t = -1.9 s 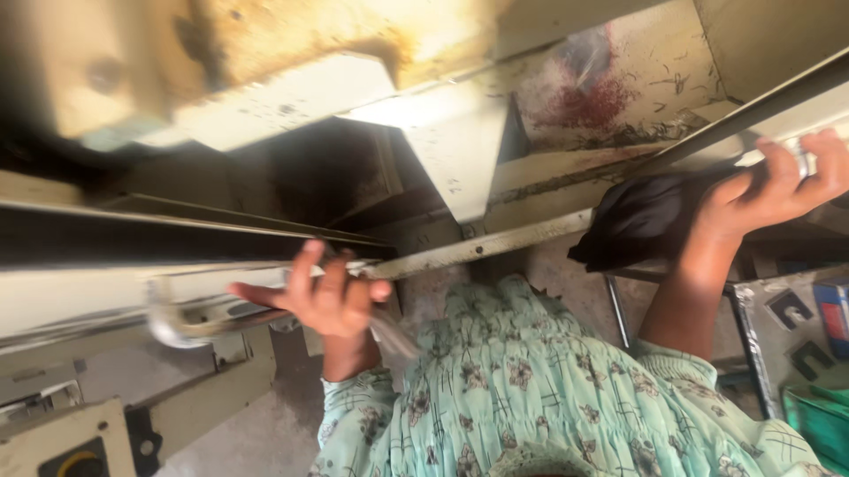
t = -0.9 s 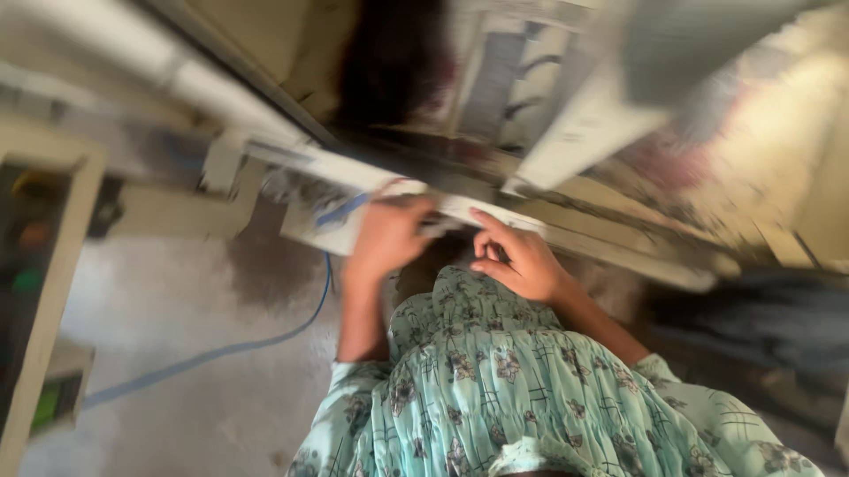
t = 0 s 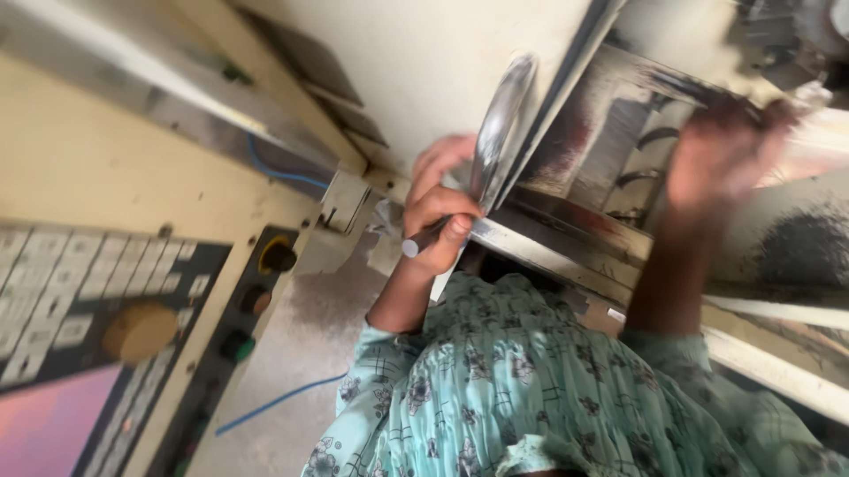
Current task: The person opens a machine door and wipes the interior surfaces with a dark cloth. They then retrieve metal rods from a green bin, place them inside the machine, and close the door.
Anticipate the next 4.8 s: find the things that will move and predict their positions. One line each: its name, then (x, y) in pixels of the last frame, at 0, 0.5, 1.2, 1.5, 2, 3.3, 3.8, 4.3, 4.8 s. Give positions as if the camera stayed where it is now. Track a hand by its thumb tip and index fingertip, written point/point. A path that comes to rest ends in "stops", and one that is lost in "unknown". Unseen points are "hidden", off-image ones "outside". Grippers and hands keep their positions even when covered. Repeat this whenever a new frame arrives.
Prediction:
cream sliding machine door with windows and handle: (424, 80) (473, 45) (363, 28) outside (285, 9) outside (376, 135) stops
dark steel rod: (723, 99) (699, 57) (670, 8) outside hidden hidden hidden hidden hidden
dark steel rod: (435, 232) (481, 249) (445, 235) (430, 216) (424, 200) (401, 205) (582, 314) (781, 400) outside
shiny machined steel rod: hidden hidden (621, 39) (579, 33) (552, 28) (543, 112) (665, 327) (726, 342) outside
left hand: (465, 229)/(479, 210) (526, 253)/(523, 232) (466, 259)/(472, 233) (440, 239)/(446, 220) (423, 214)/(431, 197) (405, 204)/(414, 188) (589, 322)/(590, 320) (739, 375)/(739, 373) outside
right hand: (792, 121)/(757, 114) outside (751, 37)/(712, 6) outside/(669, 10) outside (636, 31)/(593, 25) (660, 315)/(639, 308) (768, 410)/(806, 394) outside

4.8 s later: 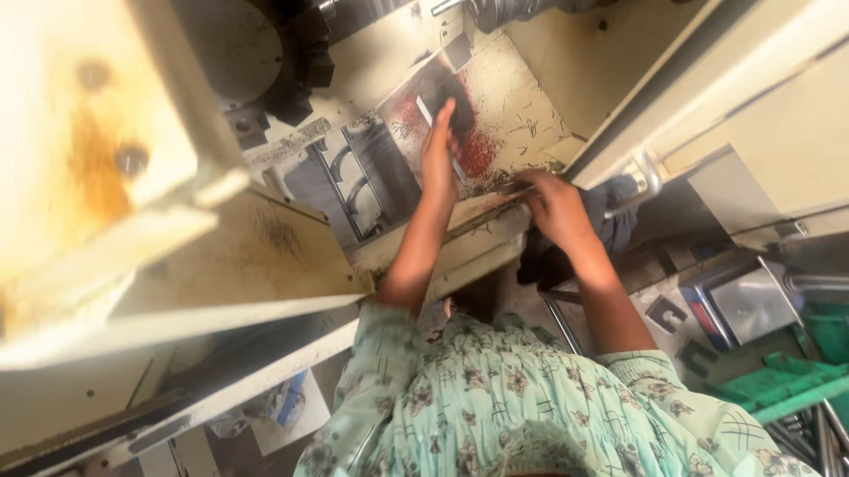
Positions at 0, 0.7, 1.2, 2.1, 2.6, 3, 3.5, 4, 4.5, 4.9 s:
dark steel rod: (528, 189) (543, 158) (433, 32) hidden hidden hidden hidden hidden hidden hidden
shiny machined steel rod: (440, 136) (388, 158) (421, 243) (436, 237) (434, 239) (431, 234) (404, 228) outside outside outside
shiny machined steel rod: (448, 7) (375, 130) (434, 257) (445, 255) (443, 256) (441, 251) (421, 248) (290, 436) outside outside
left hand: (440, 109)/(452, 98) (353, 124)/(365, 126) (445, 250)/(436, 247) (456, 250)/(450, 247) (454, 251)/(447, 251) (452, 246)/(444, 246) (427, 242)/(426, 232) (256, 449)/(248, 445) outside outside
right hand: (521, 195)/(514, 177) (532, 164)/(537, 146) (424, 65)/(400, 62) unknown

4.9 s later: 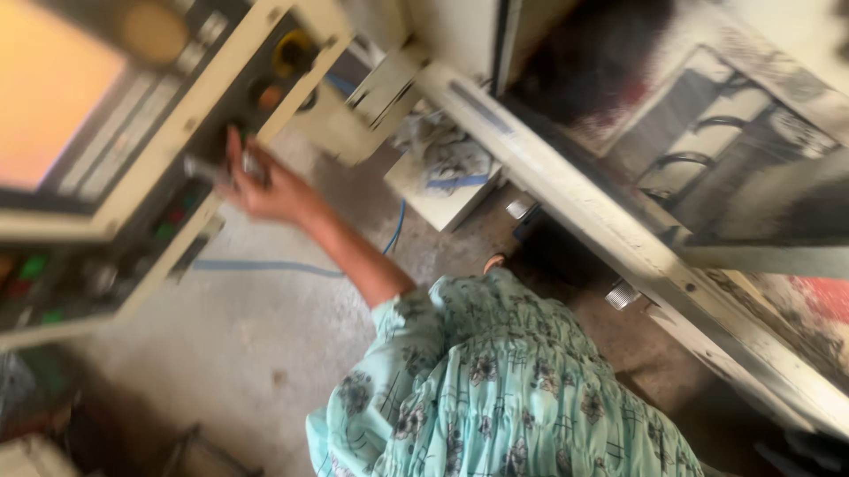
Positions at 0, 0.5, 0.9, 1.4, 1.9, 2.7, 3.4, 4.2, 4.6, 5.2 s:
cream sliding machine door with windows and handle: (458, 33) outside outside outside outside (504, 2) stops
dark cloth: (806, 458) (806, 458) (708, 324) (671, 294) (666, 289) (733, 312) stops
shiny machined steel rod: (212, 174) outside outside (535, 20) (729, 164) (614, 145) (733, 453) (685, 467) (680, 428) (674, 387)
shiny machined steel rod: (253, 167) outside (438, 21) (544, 72) (694, 222) (605, 193) (759, 460) outside (695, 436) (686, 392)
left hand: (250, 137)/(233, 132) outside outside (592, 63)/(576, 56) (743, 245)/(747, 216) (648, 194)/(655, 153) outside/(793, 474) outside (689, 210)/(666, 152) (631, 332)/(651, 290)
right hand: (691, 270)/(709, 254) outside (811, 328)/(836, 333) (743, 287)/(758, 290) (706, 289)/(755, 291) (631, 356)/(654, 326) (655, 442)/(655, 437) (632, 470)/(631, 449) outside (666, 397)/(677, 398)

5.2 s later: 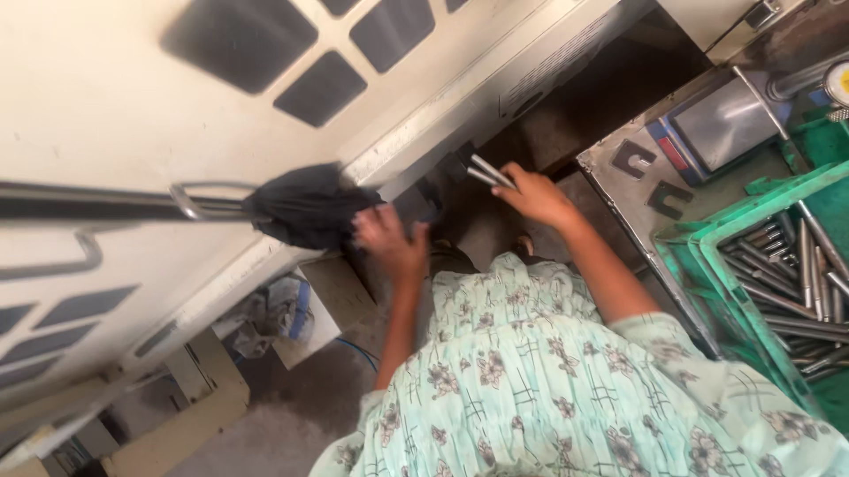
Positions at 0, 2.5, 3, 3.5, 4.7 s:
shiny machined steel rod: (488, 180) (738, 146) hidden hidden (704, 167)
shiny machined steel rod: (494, 171) (447, 144) (447, 146) (450, 145) (439, 98)
left hand: (419, 216)/(379, 197) (476, 138)/(482, 141) (476, 139)/(479, 142) (478, 138)/(482, 141) (460, 115)/(472, 107)
right hand: (493, 192)/(503, 177) (726, 134)/(753, 129) unknown

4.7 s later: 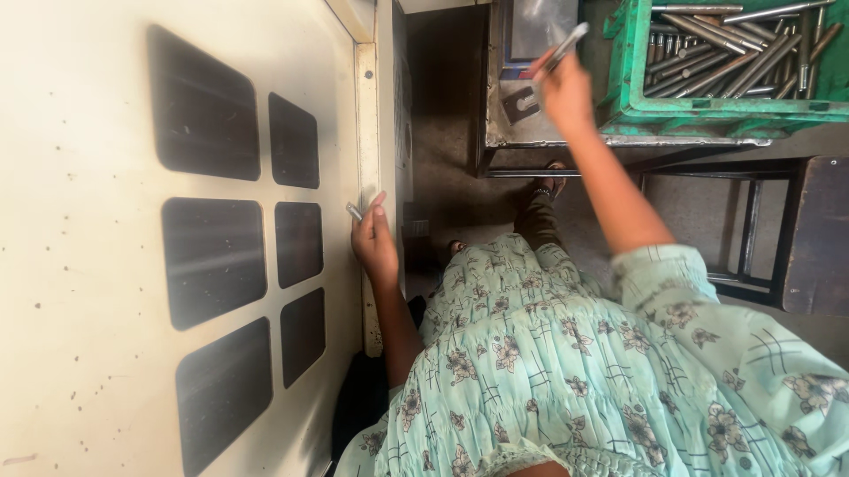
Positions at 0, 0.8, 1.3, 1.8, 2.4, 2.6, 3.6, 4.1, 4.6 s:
shiny machined steel rod: (561, 53) (571, 19) (566, 19) (564, 17) (562, 11) (562, 8) (483, 168) (599, 113) (591, 96)
shiny machined steel rod: (358, 215) (374, 214) (376, 219) (375, 218) (372, 216) (371, 214) (472, 200) (586, 129) (582, 127)
U-shaped metal snap gauge: (520, 103) (520, 103) (520, 103) (520, 103) (520, 103) (520, 103) (520, 103) (520, 103) (506, 134)
left hand: (383, 208)/(383, 194) (397, 209)/(401, 201) (399, 214)/(403, 206) (397, 213)/(402, 205) (395, 211)/(399, 203) (393, 210)/(398, 203) (470, 183)/(462, 152) (527, 121)/(510, 105) (493, 153)/(494, 129)
right hand: (534, 65)/(539, 49) (552, 35)/(558, 18) (552, 24)/(559, 6) (551, 24)/(558, 4) (548, 23)/(555, 3) (546, 21)/(553, 2) (485, 191)/(475, 189) (601, 148)/(581, 144) (602, 120)/(585, 136)

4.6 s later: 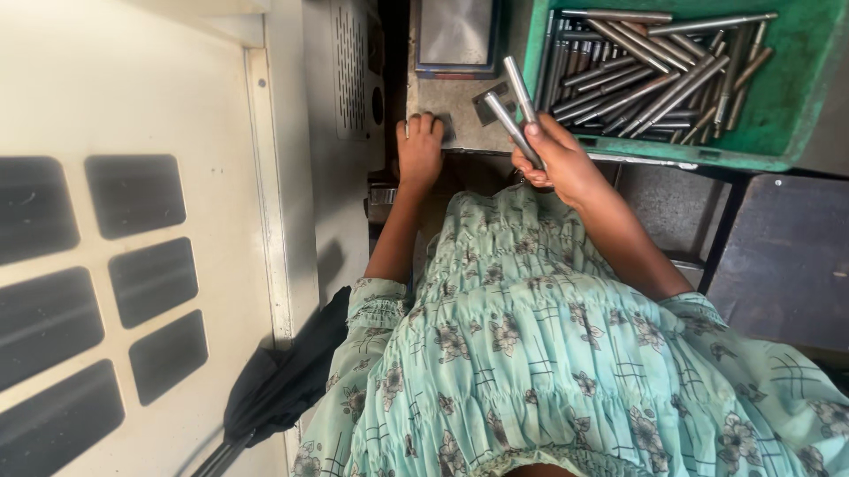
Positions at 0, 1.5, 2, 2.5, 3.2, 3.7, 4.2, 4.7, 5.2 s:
shiny machined steel rod: (523, 95) (568, 57) (454, 162) (449, 162) (447, 174) (482, 192) (487, 170) (487, 173) (596, 46)
shiny machined steel rod: (512, 129) (546, 130) (455, 212) (451, 214) (474, 231) (526, 241) (522, 229) (531, 229) (568, 93)
U-shaped metal snap gauge: (440, 127) (398, 157) (432, 165) (427, 172) (432, 186) (455, 199) (465, 176) (465, 175) (442, 123)
left hand: (441, 138)/(441, 114) (455, 166)/(413, 130) (479, 197)/(455, 140) (475, 196)/(444, 141) (478, 204)/(456, 149) (497, 225)/(474, 162) (509, 194)/(479, 141) (505, 189)/(478, 143) (456, 134)/(428, 114)
right hand: (531, 124)/(516, 137) (566, 112)/(541, 116) (469, 186)/(481, 176) (464, 187)/(477, 173) (470, 193)/(476, 211) (510, 208)/(494, 222) (522, 194)/(500, 193) (515, 195)/(493, 197) (587, 106)/(564, 115)

